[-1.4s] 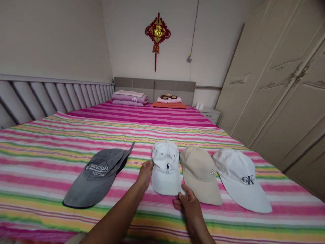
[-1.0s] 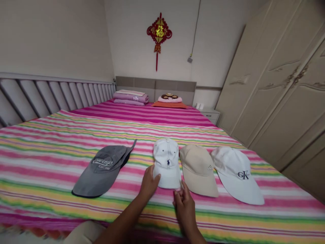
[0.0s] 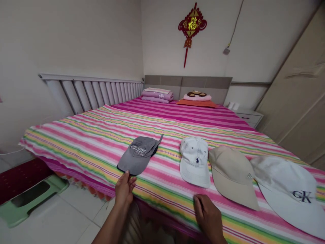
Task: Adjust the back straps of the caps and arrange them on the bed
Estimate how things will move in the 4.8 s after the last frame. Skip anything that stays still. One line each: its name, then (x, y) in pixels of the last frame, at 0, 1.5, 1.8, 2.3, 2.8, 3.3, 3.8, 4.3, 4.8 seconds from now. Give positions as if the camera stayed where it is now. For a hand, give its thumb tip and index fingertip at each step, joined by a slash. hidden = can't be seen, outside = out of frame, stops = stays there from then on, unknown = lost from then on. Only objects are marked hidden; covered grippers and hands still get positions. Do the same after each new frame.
grey cap with Always lettering: (138, 154) (127, 150) (127, 149) (144, 147) (195, 221) (208, 233) outside outside outside
left hand: (129, 171)/(128, 173) (112, 171)/(114, 170) (114, 166)/(114, 166) (142, 172)/(137, 168) (153, 204)/(162, 205) (167, 191)/(179, 191) (184, 207)/(188, 205) (198, 230)/(198, 226) (210, 235)/(209, 233)
right hand: (196, 199)/(194, 200) (196, 200)/(195, 201) (196, 200)/(194, 201) (199, 190)/(190, 193) (237, 210)/(225, 203) (258, 217)/(240, 213) outside/(242, 229) (261, 231)/(241, 232) (241, 233)/(239, 243)

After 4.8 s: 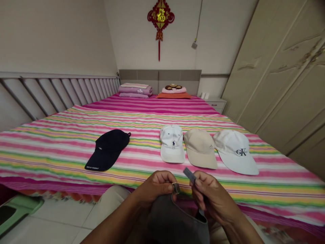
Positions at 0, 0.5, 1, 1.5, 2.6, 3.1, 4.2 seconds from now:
grey cap with Always lettering: (178, 222) (178, 221) (178, 216) (178, 216) (176, 214) (175, 215) (180, 217)
left hand: (174, 187)/(175, 187) (177, 187)/(176, 183) (175, 182)/(173, 180) (177, 183)/(175, 182) (176, 186)/(176, 186) (178, 188)/(179, 188) (178, 191)/(177, 191)
right hand: (193, 179)/(193, 186) (182, 181)/(185, 190) (181, 181)/(182, 190) (180, 181)/(181, 188) (181, 182)/(182, 182) (180, 180)/(181, 185) (180, 184)/(185, 188)

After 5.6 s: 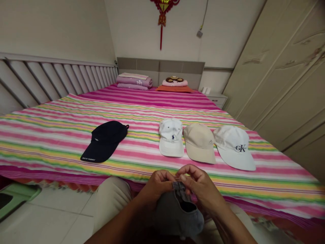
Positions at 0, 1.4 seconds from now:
grey cap with Always lettering: (178, 213) (171, 210)
left hand: (179, 184)/(174, 184) (165, 182)/(165, 182)

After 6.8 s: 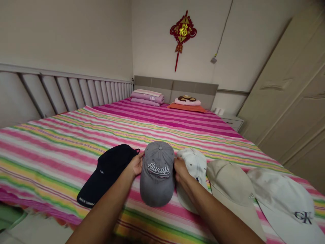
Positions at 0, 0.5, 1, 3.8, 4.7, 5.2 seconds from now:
black baseball cap: (108, 173) (108, 173) (108, 173) outside outside outside
left hand: (146, 154)/(152, 153) (151, 152)/(155, 153) (136, 181)/(136, 177) unknown

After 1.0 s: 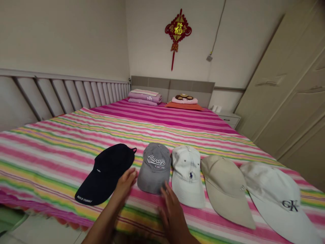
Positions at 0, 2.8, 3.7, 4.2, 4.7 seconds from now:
black baseball cap: (106, 171) outside outside outside outside
right hand: (162, 206)/(162, 188) outside outside outside outside

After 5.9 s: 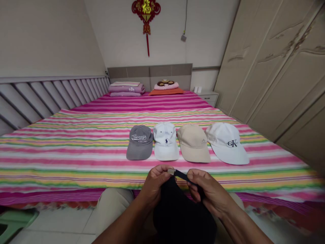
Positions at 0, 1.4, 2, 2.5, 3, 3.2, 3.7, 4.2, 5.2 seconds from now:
black baseball cap: (183, 216) (184, 219) (183, 220) (183, 220) (184, 222) (184, 222) (183, 222) (184, 224) (181, 222)
left hand: (171, 174)/(171, 170) (175, 180)/(173, 173) (176, 185)/(174, 175) (173, 183)/(172, 174) (175, 188)/(174, 178) (175, 189)/(174, 178) (174, 184)/(176, 175) (175, 182)/(176, 175) (172, 184)/(171, 176)
right hand: (187, 173)/(192, 184) (185, 176)/(191, 188) (182, 177)/(188, 185) (184, 175)/(189, 184) (183, 177)/(190, 185) (183, 177)/(188, 187) (182, 177)/(185, 184) (182, 174)/(186, 183) (182, 175)/(182, 180)

